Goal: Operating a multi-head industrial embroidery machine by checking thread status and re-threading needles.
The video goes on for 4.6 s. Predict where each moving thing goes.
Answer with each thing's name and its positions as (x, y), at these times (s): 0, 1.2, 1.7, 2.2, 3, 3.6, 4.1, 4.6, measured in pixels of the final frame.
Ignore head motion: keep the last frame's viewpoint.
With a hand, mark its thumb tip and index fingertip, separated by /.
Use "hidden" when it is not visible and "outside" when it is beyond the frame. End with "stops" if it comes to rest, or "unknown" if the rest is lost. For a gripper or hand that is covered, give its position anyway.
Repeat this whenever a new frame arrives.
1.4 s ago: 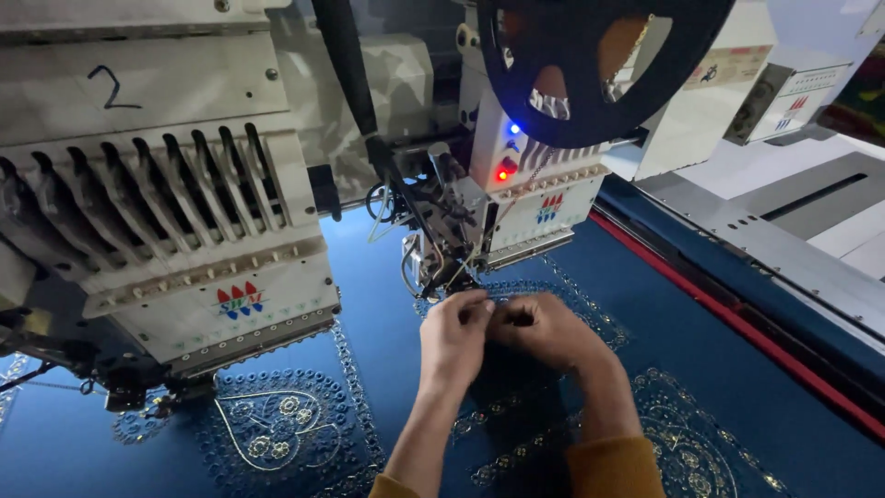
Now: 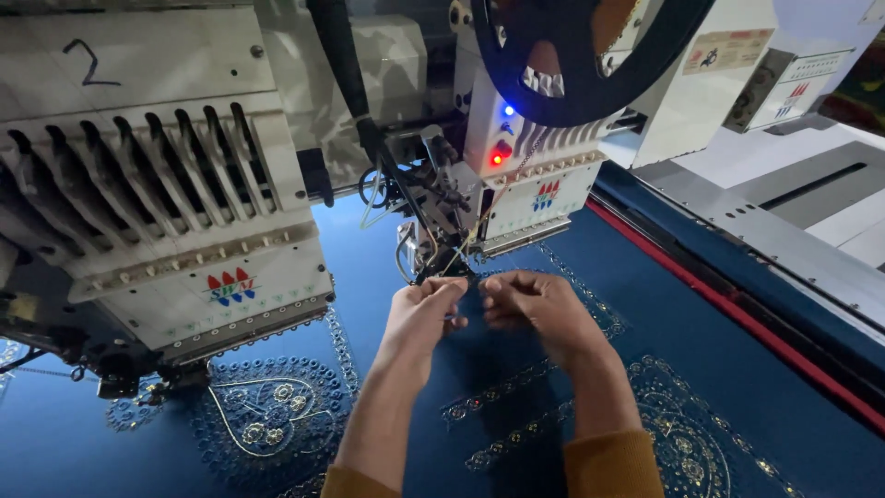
thin embroidery thread: (474, 284) (467, 288) (490, 304) (473, 291) (476, 295) (471, 283) stops
left hand: (462, 289)/(469, 288) (478, 327)/(487, 328) (479, 301)/(486, 300) (455, 288)/(466, 301) (466, 294)/(467, 297) (447, 286)/(460, 296) (452, 293)/(458, 299) (451, 293)/(456, 300)
right hand: (490, 284)/(485, 286) (494, 296)/(478, 266) (482, 303)/(478, 325) (496, 296)/(484, 299) (486, 299)/(479, 305) (487, 279)/(482, 275) (479, 275)/(488, 275) (477, 277)/(489, 277)

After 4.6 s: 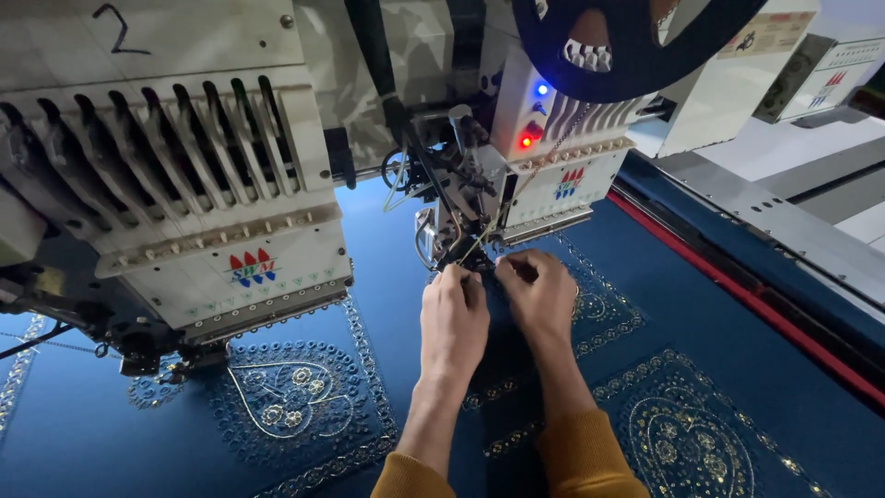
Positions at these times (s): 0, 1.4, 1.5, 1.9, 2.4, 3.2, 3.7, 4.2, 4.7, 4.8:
thin embroidery thread: (489, 264) (490, 263) (490, 264) (491, 264) (491, 265) (493, 270) (490, 288) (494, 281) (492, 289) (491, 290)
left hand: (468, 278)/(473, 285) (470, 283)/(474, 284) (470, 286)/(474, 287) (470, 287)/(477, 284) (475, 287)/(481, 276) (477, 272)/(479, 273) (486, 276)/(483, 286) (483, 261)/(486, 317) (480, 285)/(483, 293) (480, 287)/(480, 295)
right hand: (494, 263)/(506, 264) (504, 262)/(504, 260) (499, 265)/(504, 261) (503, 262)/(505, 261) (502, 264)/(505, 260) (500, 271)/(499, 269) (498, 292)/(490, 297) (504, 291)/(498, 290) (497, 294)/(491, 294) (496, 295)/(491, 294)

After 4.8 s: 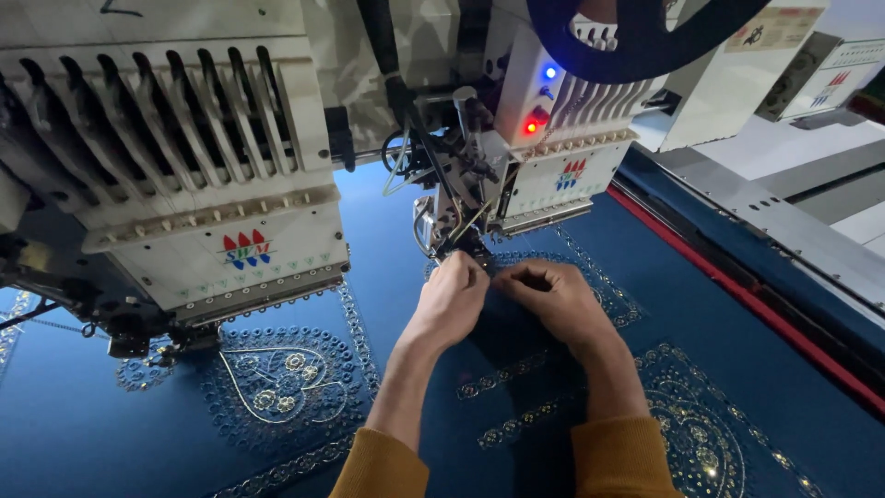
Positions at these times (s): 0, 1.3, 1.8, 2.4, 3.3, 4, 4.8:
thin embroidery thread: (491, 279) (490, 255) (490, 256) (495, 249) (496, 248) (498, 244) (491, 260)
left hand: (479, 277)/(479, 284) (466, 258)/(472, 277) (466, 260)/(473, 274) (480, 275)/(482, 247) (486, 280)/(488, 248) (481, 258)/(489, 260) (478, 276)/(481, 273)
right hand: (496, 284)/(490, 283) (502, 258)/(505, 252) (503, 256)/(505, 252) (503, 250)/(504, 246) (507, 254)/(507, 249) (511, 248)/(509, 241) (531, 263)/(510, 247)

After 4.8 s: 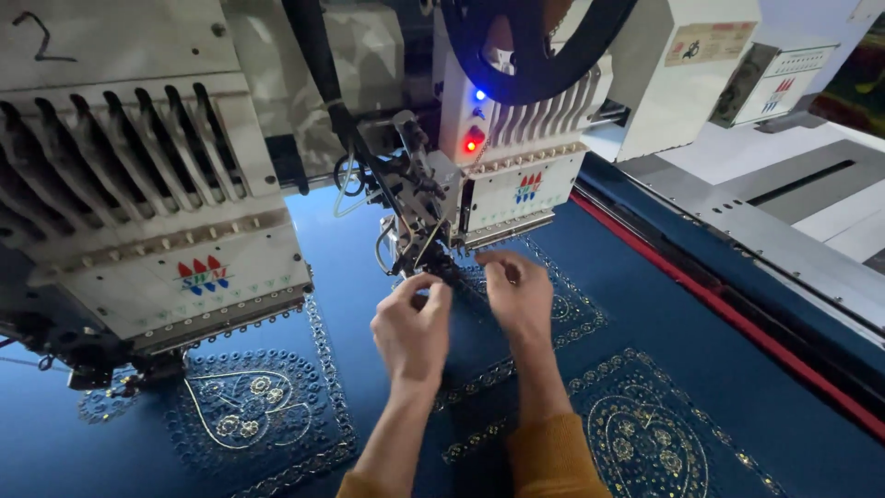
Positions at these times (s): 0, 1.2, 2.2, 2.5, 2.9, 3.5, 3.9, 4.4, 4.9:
thin embroidery thread: (454, 271) (456, 267) (442, 290) (444, 285) (463, 292) (469, 259) (476, 293) hidden hidden
left hand: (441, 287)/(445, 284) (437, 288)/(443, 289) (396, 310)/(391, 329) (418, 319)/(410, 328) (448, 330)/(445, 335) (452, 324)/(439, 332) (455, 338)/(435, 346) (377, 360)/(386, 383) unknown
right hand: (494, 271)/(474, 258) (495, 271)/(473, 257) (480, 272)/(465, 256) (479, 269)/(464, 255) (472, 266)/(483, 296) (503, 212)/(490, 212) (494, 235)/(480, 245) (446, 324)/(425, 314) unknown

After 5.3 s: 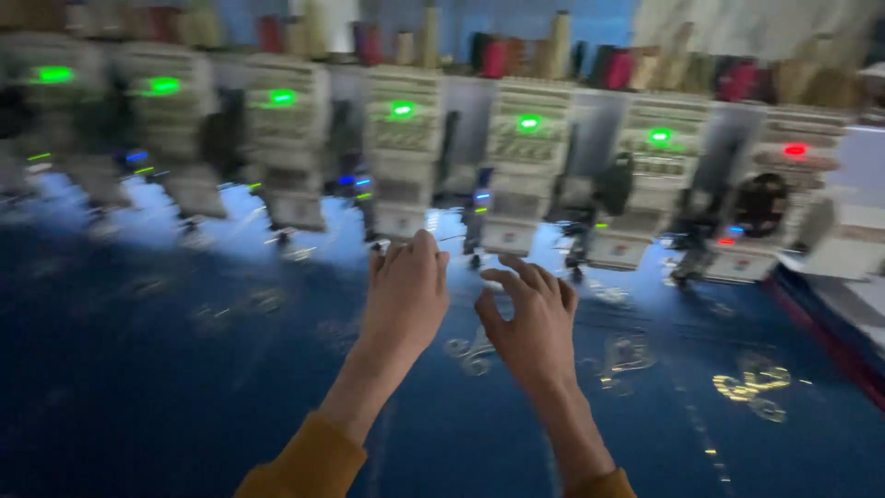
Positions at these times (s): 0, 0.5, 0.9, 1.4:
left hand: (448, 261)/(433, 268) outside unknown
right hand: (487, 291)/(482, 278) outside unknown

